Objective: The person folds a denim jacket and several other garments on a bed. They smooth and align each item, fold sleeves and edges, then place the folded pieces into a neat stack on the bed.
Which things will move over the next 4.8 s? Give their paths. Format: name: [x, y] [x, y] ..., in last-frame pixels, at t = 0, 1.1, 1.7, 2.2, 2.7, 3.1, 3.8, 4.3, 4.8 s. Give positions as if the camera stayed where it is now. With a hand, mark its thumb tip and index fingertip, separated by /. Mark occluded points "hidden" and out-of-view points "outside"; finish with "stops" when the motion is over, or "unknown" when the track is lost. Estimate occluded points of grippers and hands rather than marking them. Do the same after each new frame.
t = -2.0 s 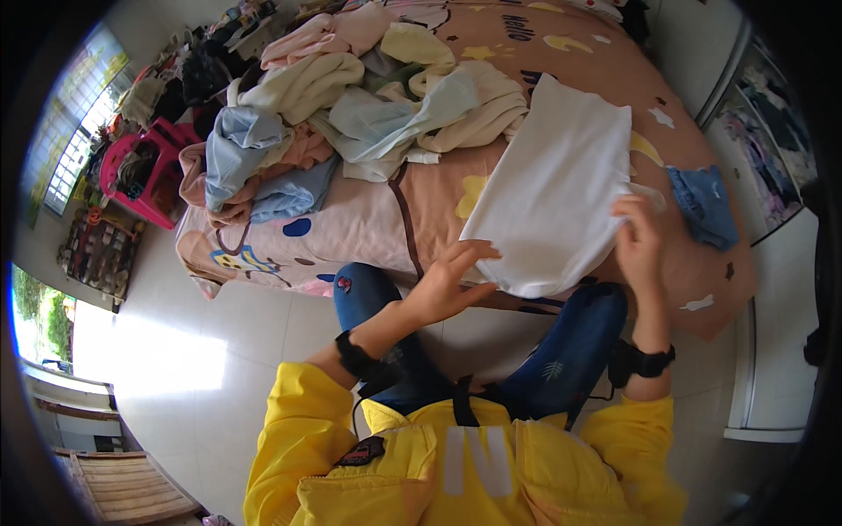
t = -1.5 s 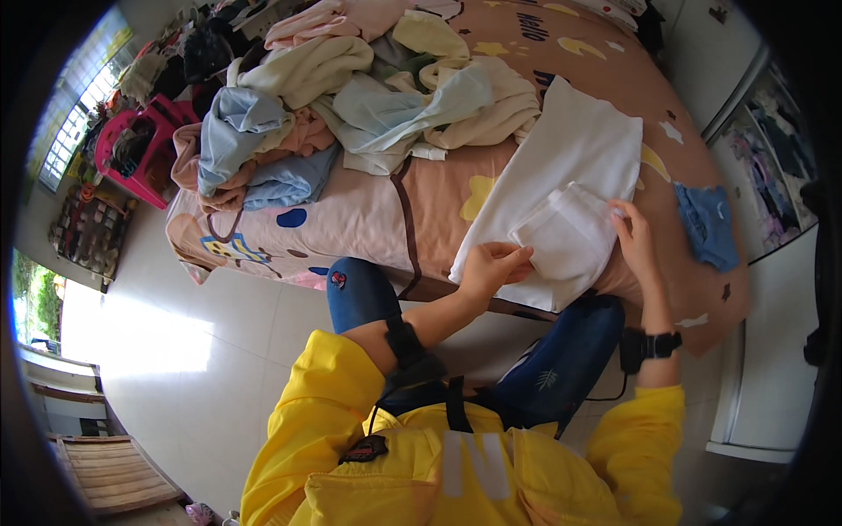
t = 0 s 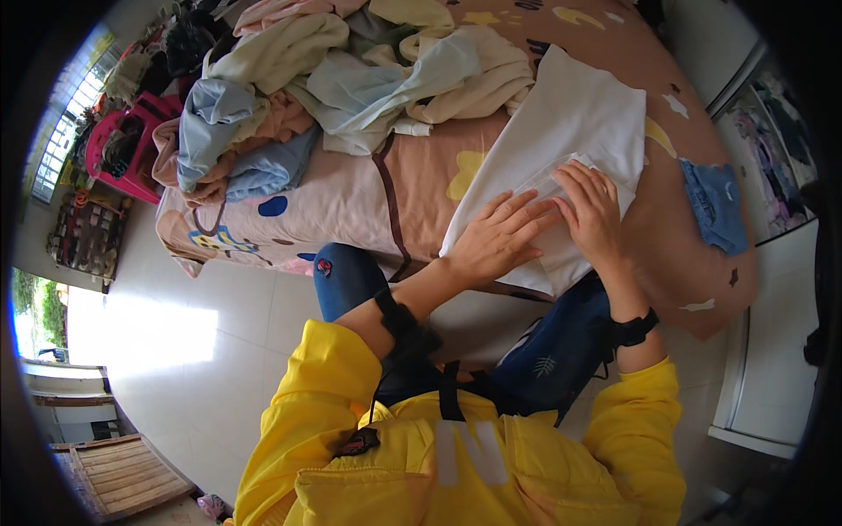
white garment: [563, 164] [561, 176] [569, 183] [578, 177] [570, 170] stops
left hand: [533, 250]/[549, 212] [454, 261]/[492, 242] [514, 182]/[517, 198] [527, 175]/[524, 173] [514, 170]/[504, 164] [510, 160]/[503, 167] [510, 191]/[498, 164] [504, 215]/[513, 194] [495, 254]/[520, 206]
right hand: [563, 196]/[566, 168] [571, 269]/[548, 250] [600, 271]/[594, 263] [633, 228]/[620, 222] [614, 208]/[610, 212] [608, 201]/[614, 215] [650, 229]/[651, 223] [611, 256]/[609, 254] [569, 285]/[582, 243]

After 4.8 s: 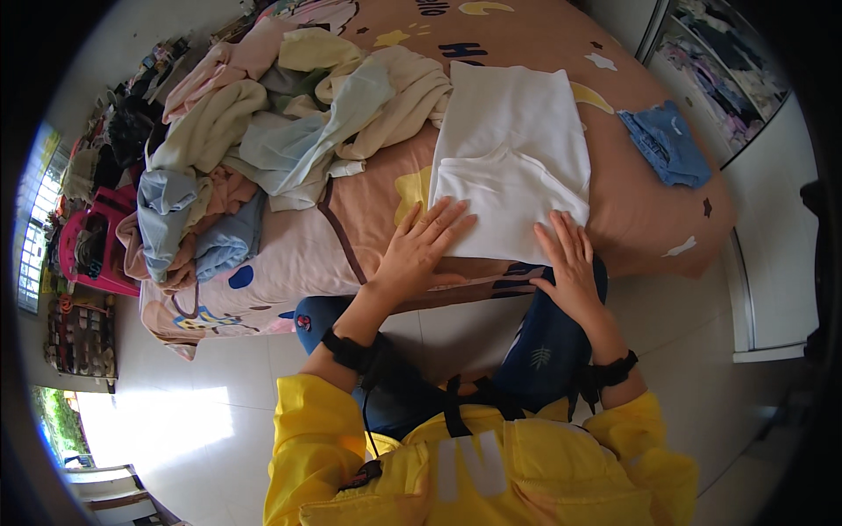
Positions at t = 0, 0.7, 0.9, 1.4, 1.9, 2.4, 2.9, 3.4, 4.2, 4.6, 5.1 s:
white garment: [510, 160] [509, 222] [511, 216] [512, 191] [509, 189] [504, 188] [507, 185] [514, 186] [515, 185] [518, 199] [622, 51]
left hand: [459, 265]/[468, 213] [430, 328]/[454, 315] [444, 282]/[450, 269] [450, 213]/[449, 213] [448, 207]/[436, 199] [441, 282]/[469, 218] [453, 250]/[473, 213] [460, 165]/[450, 165] [457, 185]/[423, 162] [447, 190]/[431, 169] [441, 186]/[437, 175]
right hand: [541, 272]/[541, 228] [586, 322]/[567, 305] [605, 286]/[590, 268] [582, 218]/[583, 204] [578, 212]/[583, 196] [593, 239]/[566, 210] [573, 235]/[565, 208] [577, 188]/[575, 189] [570, 176]/[571, 173] [587, 185]/[574, 184] [688, 79]/[670, 70]

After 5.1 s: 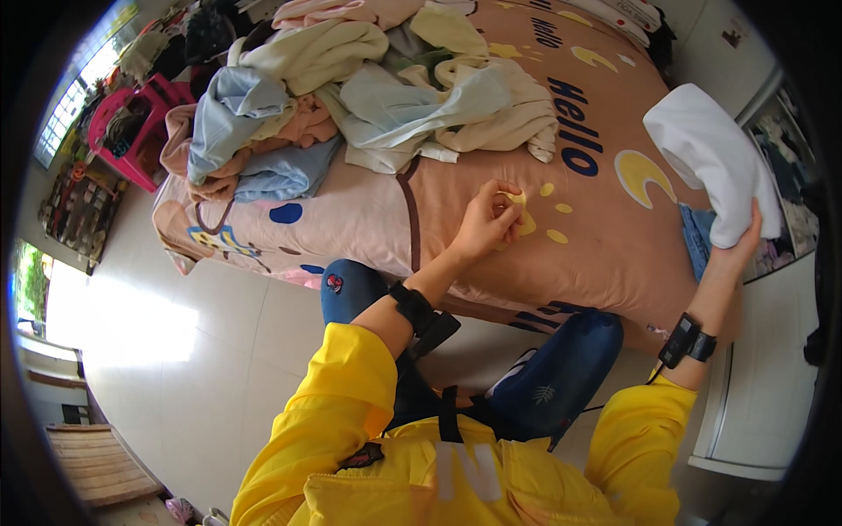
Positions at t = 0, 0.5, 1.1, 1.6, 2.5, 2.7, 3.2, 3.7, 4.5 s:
white garment: [710, 158] [647, 196] stops
cream and light blue T-shirt: [421, 105] [421, 105] [500, 173] [504, 219] [481, 209] [484, 211] [451, 267] [441, 298] [484, 292]
left hand: [517, 207]/[516, 195] [445, 137]/[434, 107] [530, 320]/[531, 308] [517, 390]/[510, 374] [448, 312]/[449, 287] [420, 307]/[416, 295] [368, 428]/[392, 418] [341, 391]/[356, 368] [369, 213]/[383, 213]
right hand: [752, 202]/[739, 188] [643, 239]/[643, 245] [584, 246]/[579, 262] [538, 248]/[542, 231] [552, 259]/[535, 234] [548, 251]/[535, 232] [490, 284]/[489, 265] [487, 408]/[470, 401] [617, 253]/[607, 245]

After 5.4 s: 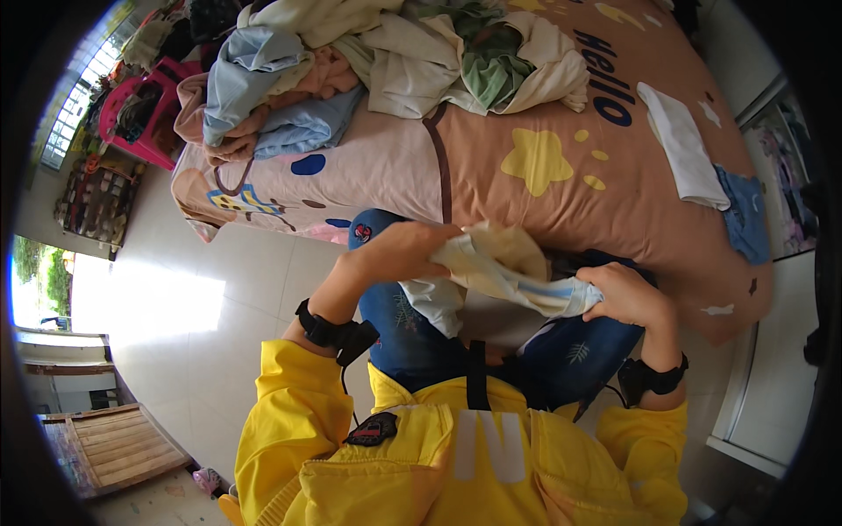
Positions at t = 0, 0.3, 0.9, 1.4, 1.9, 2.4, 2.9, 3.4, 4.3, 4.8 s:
cream and light blue T-shirt: [500, 270] [517, 280] [527, 208] [540, 224] [540, 230] [544, 233] [537, 232] [594, 244] [523, 266] [531, 272]
left hand: [447, 275]/[469, 229] [445, 256]/[456, 226] [353, 115]/[354, 58] [426, 164]/[447, 133] [422, 194]/[431, 156] [427, 212]/[424, 177] [424, 160]/[424, 145] [482, 299]/[539, 289] [538, 236]/[531, 189] [552, 272]/[558, 223]
right hand: [589, 320]/[583, 291] [614, 297]/[617, 265] [735, 169]/[733, 134] [681, 169]/[676, 137] [671, 186]/[667, 157] [661, 196]/[667, 186] [653, 208]/[655, 184] [643, 161]/[635, 171] [542, 257]/[557, 242] [563, 252]/[551, 226]

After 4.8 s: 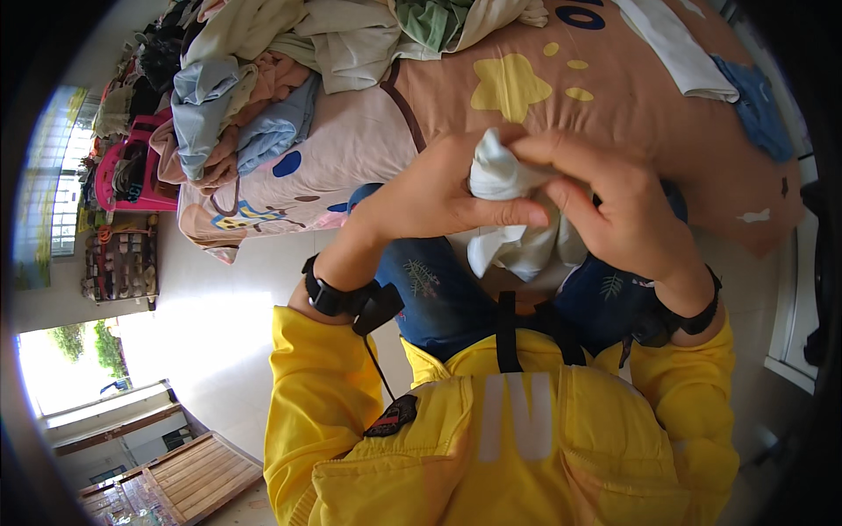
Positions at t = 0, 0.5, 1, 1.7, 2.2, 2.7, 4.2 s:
cream and light blue T-shirt: [516, 210] [421, 163] [400, 167] [384, 169] [427, 173] [384, 186] [385, 194]
left hand: [540, 205]/[535, 147] [331, 87]/[356, 71] [280, 110]/[312, 73] [228, 116]/[267, 89] [245, 134]/[264, 124] [253, 148]/[284, 138] [252, 161]/[277, 147]
right hand: [547, 179]/[519, 152] [553, 180]/[545, 146] [533, 205]/[516, 191] [540, 209]/[539, 195] [644, 134]/[632, 154] [561, 164]/[558, 160] [532, 184]/[529, 176]

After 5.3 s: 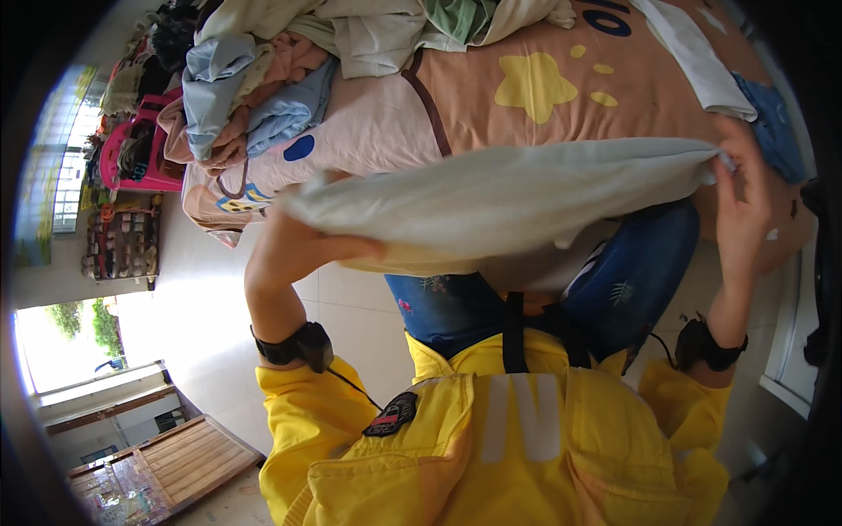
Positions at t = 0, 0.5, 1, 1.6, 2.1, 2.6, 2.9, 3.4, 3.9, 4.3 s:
cream and light blue T-shirt: [487, 205] [560, 104] hidden [485, 123] [536, 106] hidden [584, 54] [570, 88] [571, 85] [565, 78]
left hand: [370, 244]/[356, 191] [327, 43]/[320, 12] unknown

